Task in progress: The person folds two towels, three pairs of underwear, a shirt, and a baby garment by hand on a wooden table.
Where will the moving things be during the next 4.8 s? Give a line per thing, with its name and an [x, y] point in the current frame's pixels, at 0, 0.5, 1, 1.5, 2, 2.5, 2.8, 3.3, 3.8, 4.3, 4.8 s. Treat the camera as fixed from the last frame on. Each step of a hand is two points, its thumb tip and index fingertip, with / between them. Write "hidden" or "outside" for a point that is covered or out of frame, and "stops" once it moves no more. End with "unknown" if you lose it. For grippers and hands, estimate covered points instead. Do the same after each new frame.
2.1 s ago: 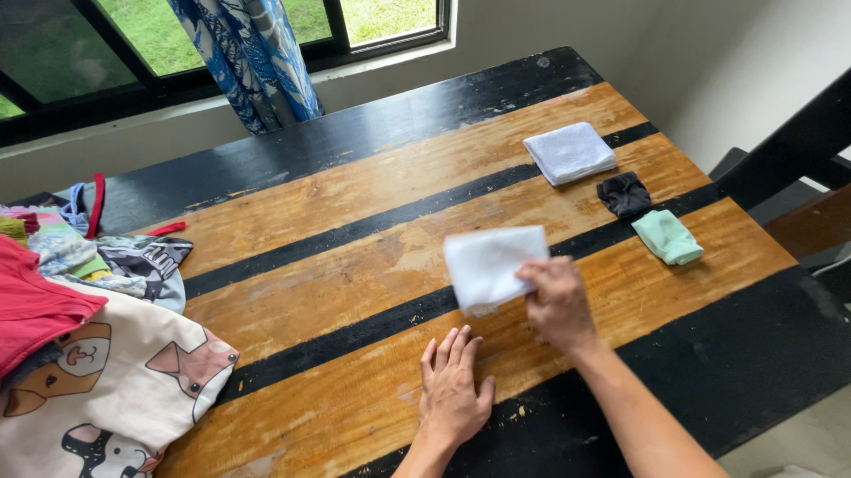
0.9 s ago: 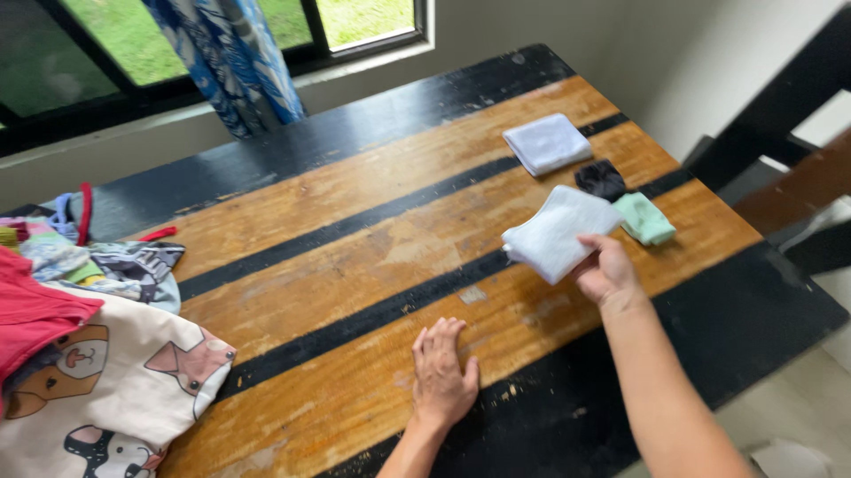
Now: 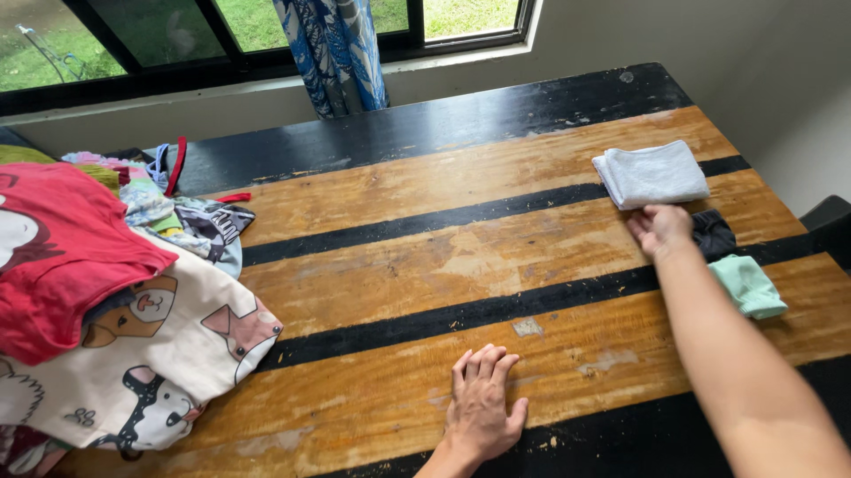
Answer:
small red shirt with cartoon print: [56, 250] [56, 250] [56, 250] [255, 445] outside [383, 447] [374, 442] outside [406, 477] [419, 476] [425, 462]
left hand: [525, 403]/[513, 356] [462, 380]/[465, 353] [176, 323]/[160, 279] [351, 456]/[351, 421] outside [254, 457]/[232, 435] outside [368, 446]/[350, 403] [353, 453]/[356, 441] [464, 352]/[480, 345] [478, 330]/[477, 326]
right hand: [645, 204]/[645, 198] [490, 350]/[495, 357] [428, 398]/[439, 405] [431, 429]/[452, 383] outside [487, 376]/[498, 343] outside [469, 386]/[485, 367] [490, 450]/[510, 451] outside outside

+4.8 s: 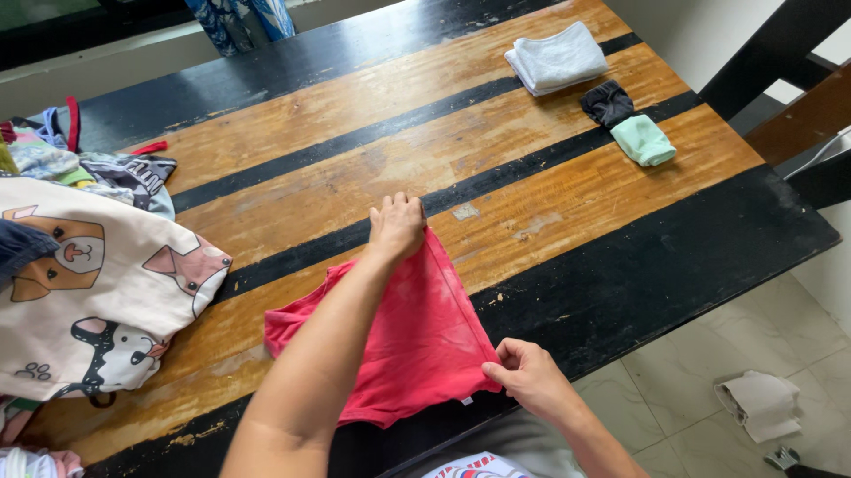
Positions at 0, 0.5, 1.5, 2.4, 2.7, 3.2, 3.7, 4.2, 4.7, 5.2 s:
small red shirt with cartoon print: [392, 335] [385, 333] [366, 324] [362, 320] [368, 318] [379, 314] [377, 329] [376, 327] [362, 335] [360, 334]
left hand: [421, 220]/[421, 217] [328, 349]/[325, 332] [284, 398]/[273, 389] [300, 302]/[295, 293] [326, 275]/[314, 270] [332, 276]/[318, 261] [329, 320]/[337, 310] [371, 356]/[361, 344] [283, 333]/[279, 308] [254, 366]/[266, 344]
right hand: [483, 365]/[495, 373] [500, 401]/[484, 368] [457, 323]/[459, 287] [400, 293]/[400, 283] [383, 344]/[373, 297] [414, 232]/[417, 204] [438, 266]/[436, 267] [457, 316]/[457, 302] [418, 315]/[416, 291] [380, 354]/[368, 308]

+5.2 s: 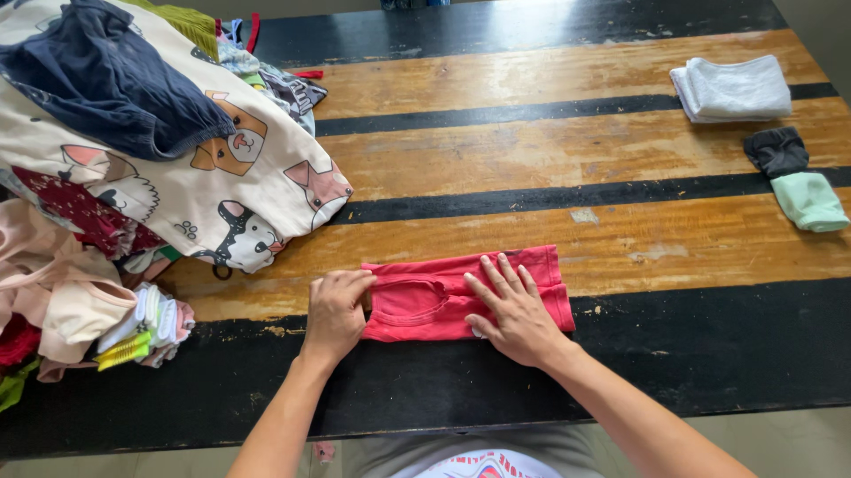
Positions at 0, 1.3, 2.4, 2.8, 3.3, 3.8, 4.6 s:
small red shirt with cartoon print: [455, 296] [461, 295] [435, 299] [432, 302] [436, 297] [415, 302] [453, 333]
left hand: [358, 292]/[373, 276] [524, 311]/[512, 265] [459, 294]/[459, 269] [455, 308]/[444, 281] [487, 286]/[469, 265] [392, 296]/[377, 269] [428, 355]/[428, 319]
right hand: [469, 320]/[469, 275] [538, 294]/[536, 259] [506, 296]/[515, 275] [469, 294]/[485, 287] [511, 269]/[487, 287] [436, 318]/[436, 305] [490, 337]/[482, 321]

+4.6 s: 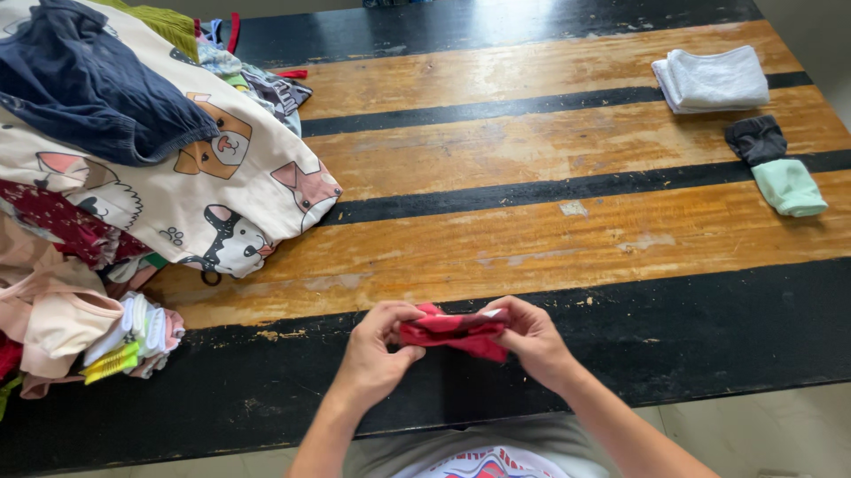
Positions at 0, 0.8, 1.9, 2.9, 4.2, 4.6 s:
small red shirt with cartoon print: [452, 331] [477, 342] [564, 302] [813, 260] stops
navy blue baby shorts: [93, 85] [93, 85] [93, 85] [93, 85] [165, 107] [461, 271]
left hand: [427, 353]/[427, 318] [444, 312]/[440, 305] [517, 287]/[512, 269] [591, 327]/[591, 313] [282, 171]/[263, 120] [473, 349]/[501, 313]
right hand: [489, 334]/[480, 318] [505, 314]/[508, 304] [602, 329]/[590, 281] [735, 282]/[792, 265] [463, 272]/[471, 253] [529, 286]/[534, 270]

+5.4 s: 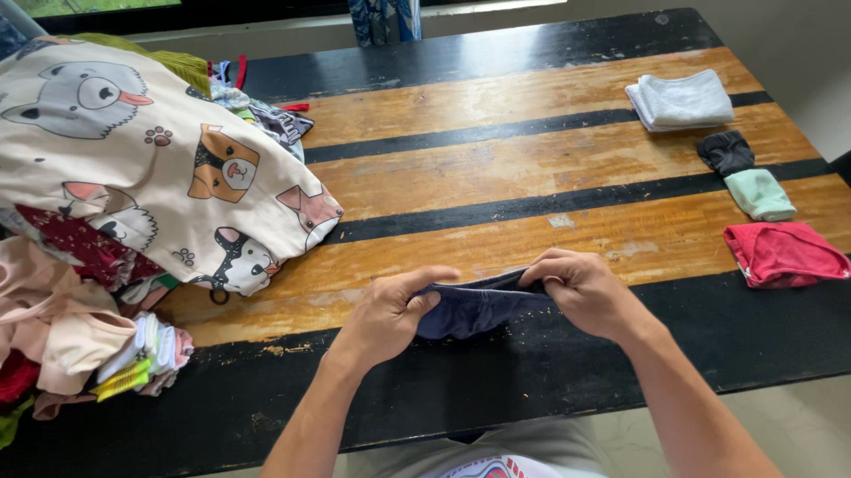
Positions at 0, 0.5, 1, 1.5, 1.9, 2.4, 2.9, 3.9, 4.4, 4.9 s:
navy blue baby shorts: [476, 305] [449, 247] [475, 272] [459, 307] [466, 249] [454, 285] [451, 298] [464, 248] [460, 318] [464, 325]
left hand: [436, 300]/[450, 274] [402, 237]/[411, 216] [412, 270]/[424, 263] [399, 260]/[404, 263] [409, 231]/[406, 210] [358, 300]/[357, 277] [415, 308]/[398, 305] [410, 267]/[397, 250] [408, 367]/[398, 349] [408, 318]/[397, 301]
right hand: [551, 281]/[523, 282] [516, 249]/[508, 247] [536, 248]/[520, 233] [539, 289]/[527, 285] [530, 233]/[525, 196] [471, 387]/[466, 376] [483, 280]/[499, 281] [529, 243]/[529, 238] [524, 360]/[531, 349] [475, 301]/[476, 290]

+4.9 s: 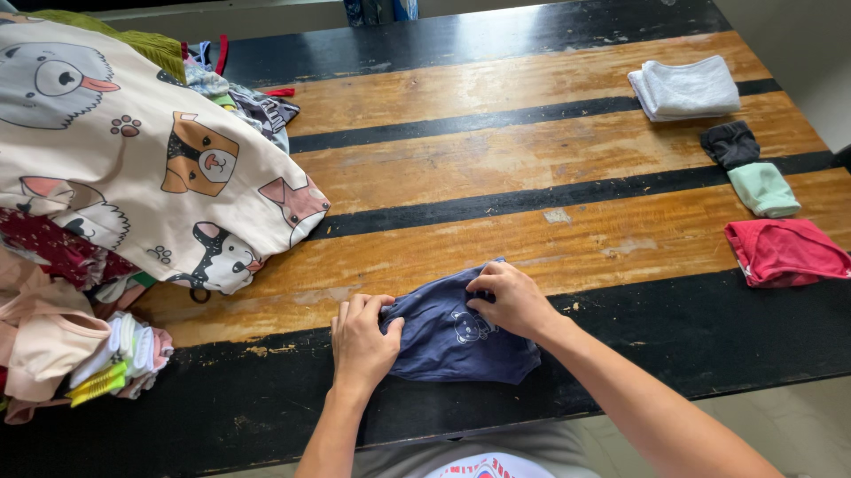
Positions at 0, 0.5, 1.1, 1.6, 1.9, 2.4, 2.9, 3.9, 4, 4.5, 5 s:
left hand: [400, 320]/[390, 303] [400, 322]/[394, 306] [402, 319]/[397, 302] [471, 303]/[468, 276] [403, 299]/[398, 276] [401, 333]/[386, 318] [396, 304]/[389, 301] [524, 357]/[514, 355] [514, 358]/[504, 356] [505, 366]/[510, 345] [507, 385]/[512, 354]
right hand: [471, 302]/[472, 291] [492, 302]/[501, 301] [509, 298]/[516, 297] [700, 450]/[701, 448] [577, 335]/[582, 333] [502, 275]/[501, 267] [499, 259]/[500, 248] [541, 368]/[537, 355] [538, 369]/[536, 353] [513, 387]/[512, 388] [542, 380]/[518, 354]

